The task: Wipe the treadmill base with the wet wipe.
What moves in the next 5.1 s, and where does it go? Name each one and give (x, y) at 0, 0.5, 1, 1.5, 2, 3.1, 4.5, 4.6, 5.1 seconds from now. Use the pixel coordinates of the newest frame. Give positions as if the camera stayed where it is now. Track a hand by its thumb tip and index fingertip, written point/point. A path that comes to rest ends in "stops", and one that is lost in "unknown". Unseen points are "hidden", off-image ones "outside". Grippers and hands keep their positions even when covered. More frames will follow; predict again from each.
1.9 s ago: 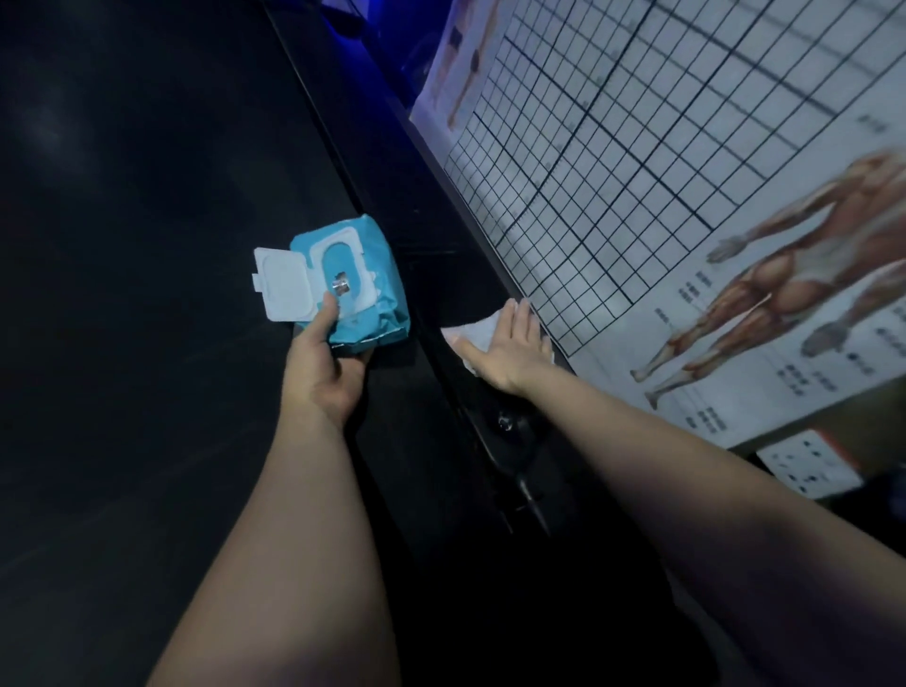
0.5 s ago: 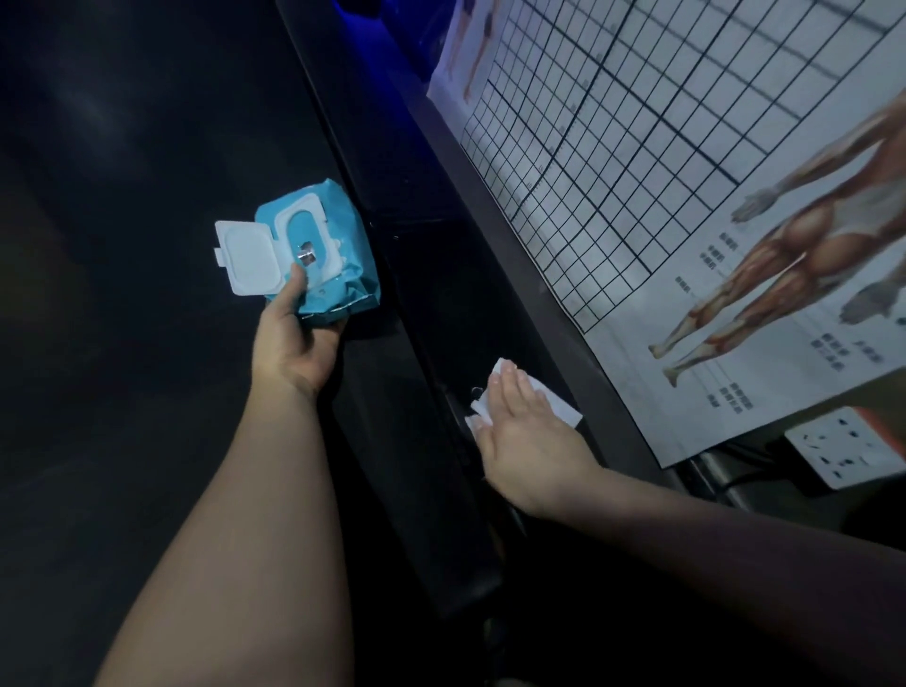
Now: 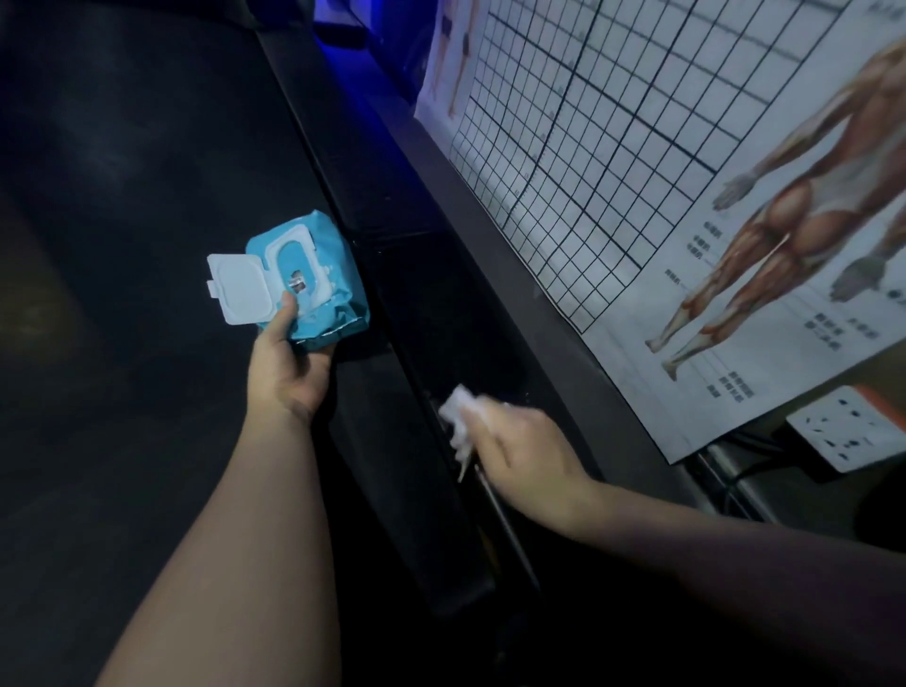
white wet wipe: (459, 422) (537, 359) (518, 378) (472, 357) (474, 402) (469, 396) (464, 389) (467, 359) (453, 378)
right hand: (469, 407)/(452, 417) (553, 323)/(520, 348) (528, 341)/(503, 365) (481, 308)/(468, 311) (476, 400)/(470, 400) (473, 390)/(468, 396) (463, 384)/(469, 381) (464, 342)/(471, 338) (464, 396)/(441, 383)

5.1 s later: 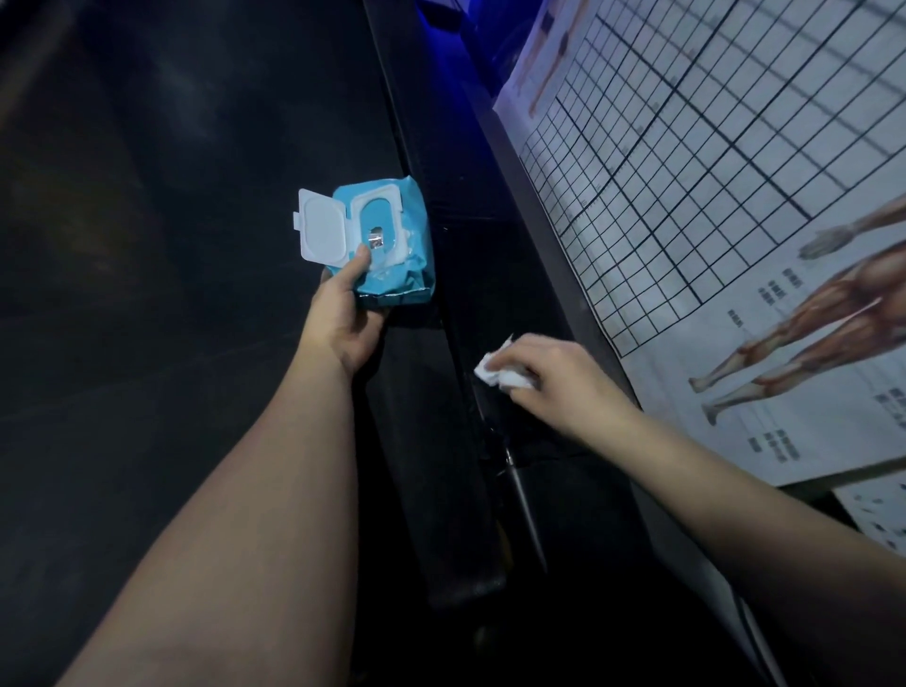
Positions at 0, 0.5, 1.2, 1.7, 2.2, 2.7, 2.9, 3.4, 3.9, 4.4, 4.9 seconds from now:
white wet wipe: (501, 368) (507, 390) (523, 376) (497, 452) (523, 384) (539, 351) (542, 354) (450, 435) (516, 356) (515, 421) (539, 351)
right hand: (508, 389)/(488, 371) (515, 389)/(484, 382) (527, 371)/(514, 345) (509, 433)/(483, 416) (536, 372)/(509, 361) (546, 340)/(533, 319) (559, 343)/(539, 326) (469, 441)/(437, 433) (533, 382)/(502, 369) (508, 404)/(492, 395) (535, 342)/(527, 325)

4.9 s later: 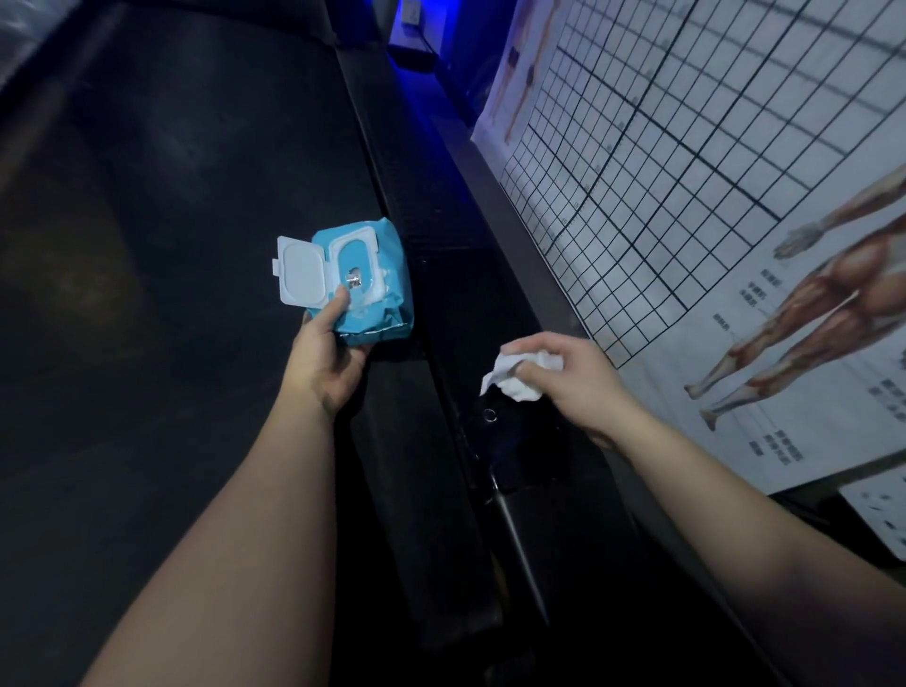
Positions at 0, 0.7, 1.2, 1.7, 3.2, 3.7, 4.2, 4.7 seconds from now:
white wet wipe: (518, 374) (549, 343) (473, 383) (549, 328) hidden hidden hidden hidden
right hand: (513, 366)/(505, 350) (562, 352)/(553, 340) (476, 378)/(467, 363) (553, 327)/(555, 310) unknown

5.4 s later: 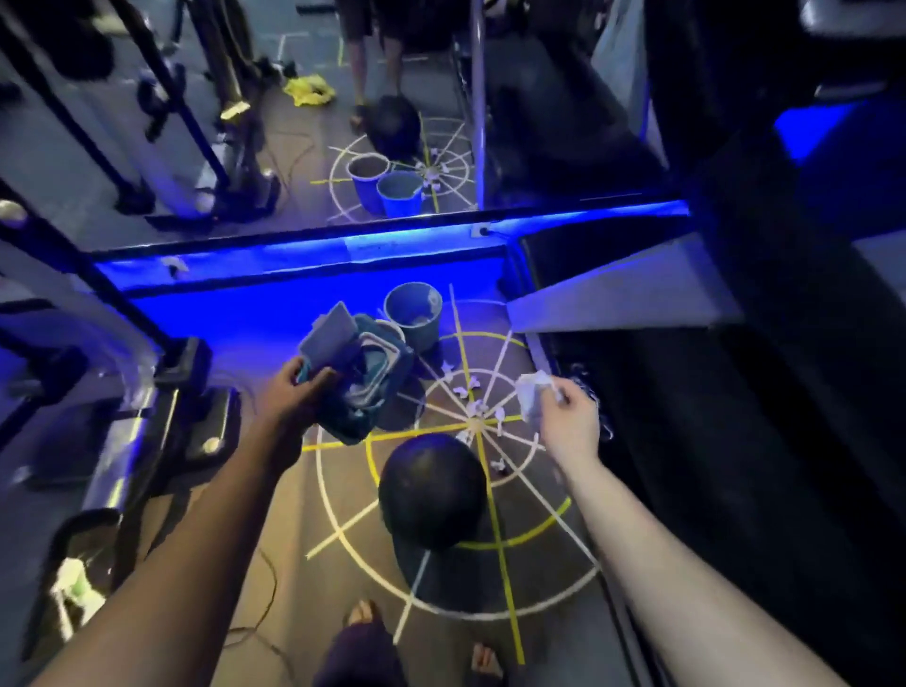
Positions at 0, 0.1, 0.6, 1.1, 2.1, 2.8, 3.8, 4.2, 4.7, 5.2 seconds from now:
teal wet wipes pack: (362, 374) (379, 335) (458, 239) (491, 225) (511, 281) (521, 328) (537, 357) (534, 360) (526, 359) (525, 351)
white wet wipe: (534, 397) (532, 369) (518, 337) (562, 291) (536, 328) (551, 391) (573, 377) (583, 384) (577, 385) (585, 358)
left hand: (344, 376)/(338, 366) (363, 330)/(363, 328) (447, 226)/(450, 223) (484, 214)/(482, 219) (501, 276)/(502, 278) (516, 327)/(520, 323) (535, 352)/(539, 351) (533, 356)/(537, 356) (524, 357)/(527, 357) (523, 349)/(527, 348)
right hand: (547, 402)/(536, 399) (542, 366)/(533, 364) (529, 334)/(516, 335) (570, 286)/(561, 287) (544, 337)/(536, 325) (555, 394)/(549, 393) (574, 380)/(575, 375) (585, 385)/(586, 383) (579, 385)/(574, 391) (586, 365)/(584, 360)

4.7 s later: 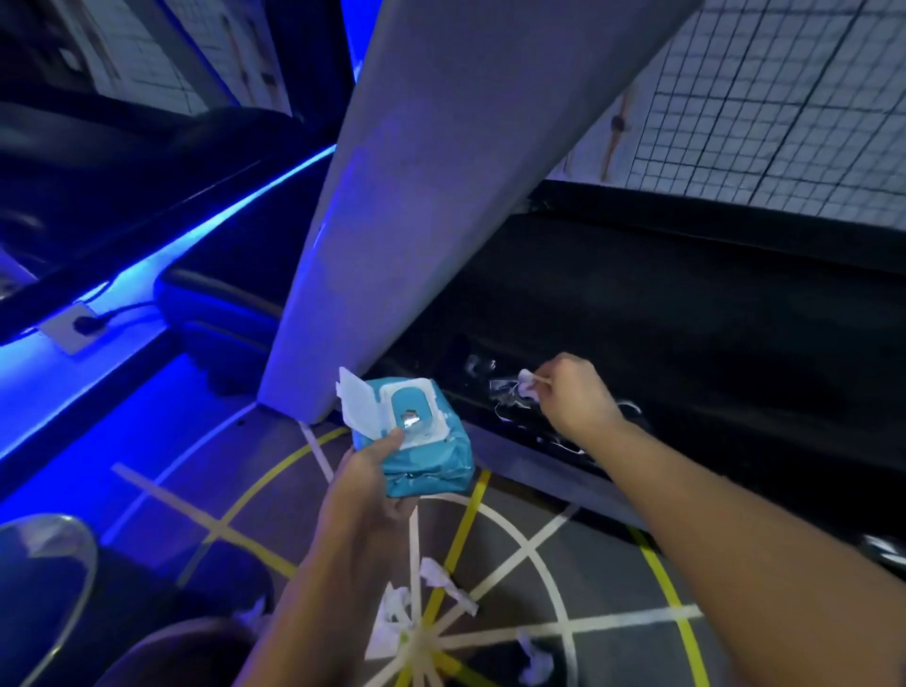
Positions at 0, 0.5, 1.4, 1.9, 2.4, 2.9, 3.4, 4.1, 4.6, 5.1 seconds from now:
teal wet wipes pack: (418, 433) (390, 422) (405, 454) (460, 395) (395, 412) (395, 435) (395, 444) (411, 444) (424, 439) (420, 434)
white wet wipe: (528, 384) (478, 337) (498, 372) (512, 367) (487, 348) (484, 373) (467, 352) (517, 344) (497, 366) (517, 358)
left hand: (408, 435)/(414, 427) (383, 423)/(387, 413) (398, 462)/(398, 454) (453, 397)/(451, 389) (375, 411)/(380, 402) (381, 420)/(388, 423) (378, 442)/(391, 430) (397, 434)/(397, 428) (413, 427)/(421, 423) (407, 424)/(404, 418)
right hand: (531, 380)/(535, 399) (494, 343)/(479, 341) (513, 370)/(493, 370) (530, 374)/(513, 376) (503, 367)/(492, 348) (509, 379)/(483, 379) (489, 361)/(473, 351) (526, 347)/(518, 346) (515, 381)/(504, 373) (522, 352)/(517, 358)

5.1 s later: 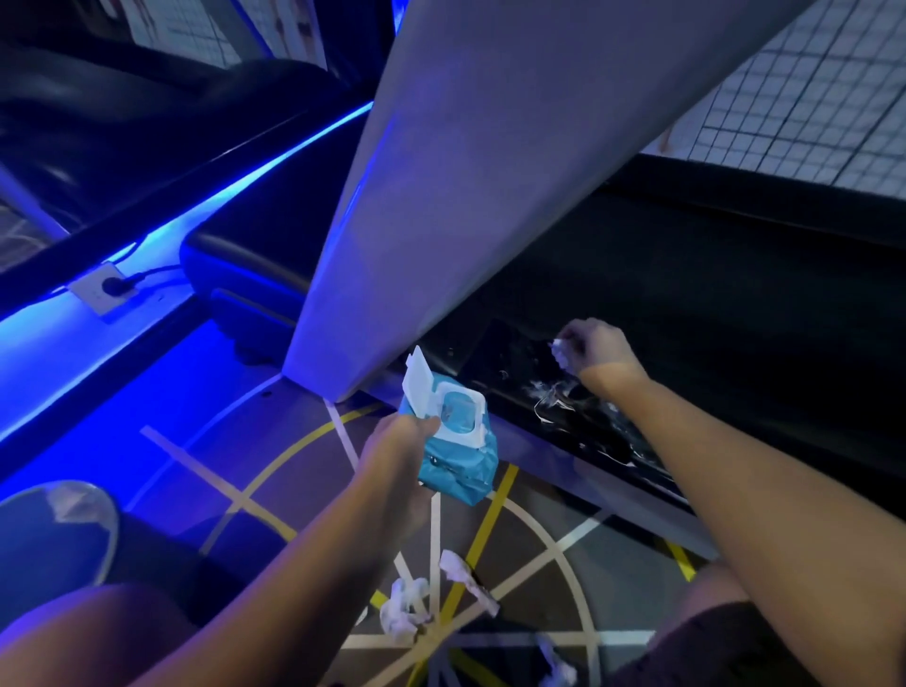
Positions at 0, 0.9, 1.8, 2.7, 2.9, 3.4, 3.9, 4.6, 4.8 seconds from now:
teal wet wipes pack: (453, 435) (431, 416) (430, 431) (443, 467) (437, 465) (492, 467) (433, 467) (426, 462) (437, 461)
white wet wipe: (562, 353) (559, 341) (558, 378) (512, 389) (527, 395) (626, 443) (494, 363) (540, 351) (494, 357)
left hand: (439, 423)/(435, 415) (415, 412)/(418, 407) (409, 456)/(408, 426) (419, 471)/(426, 462) (412, 468)/(418, 456) (464, 461)/(478, 452) (434, 447)/(430, 453) (419, 442)/(421, 442) (433, 443)/(430, 445)
right hand: (569, 347)/(562, 352) (559, 339)/(564, 350) (570, 383)/(562, 399) (519, 408)/(511, 374) (541, 412)/(527, 373) (637, 451)/(630, 453) (507, 379)/(491, 380) (547, 368)/(536, 355) (492, 366)/(487, 354)

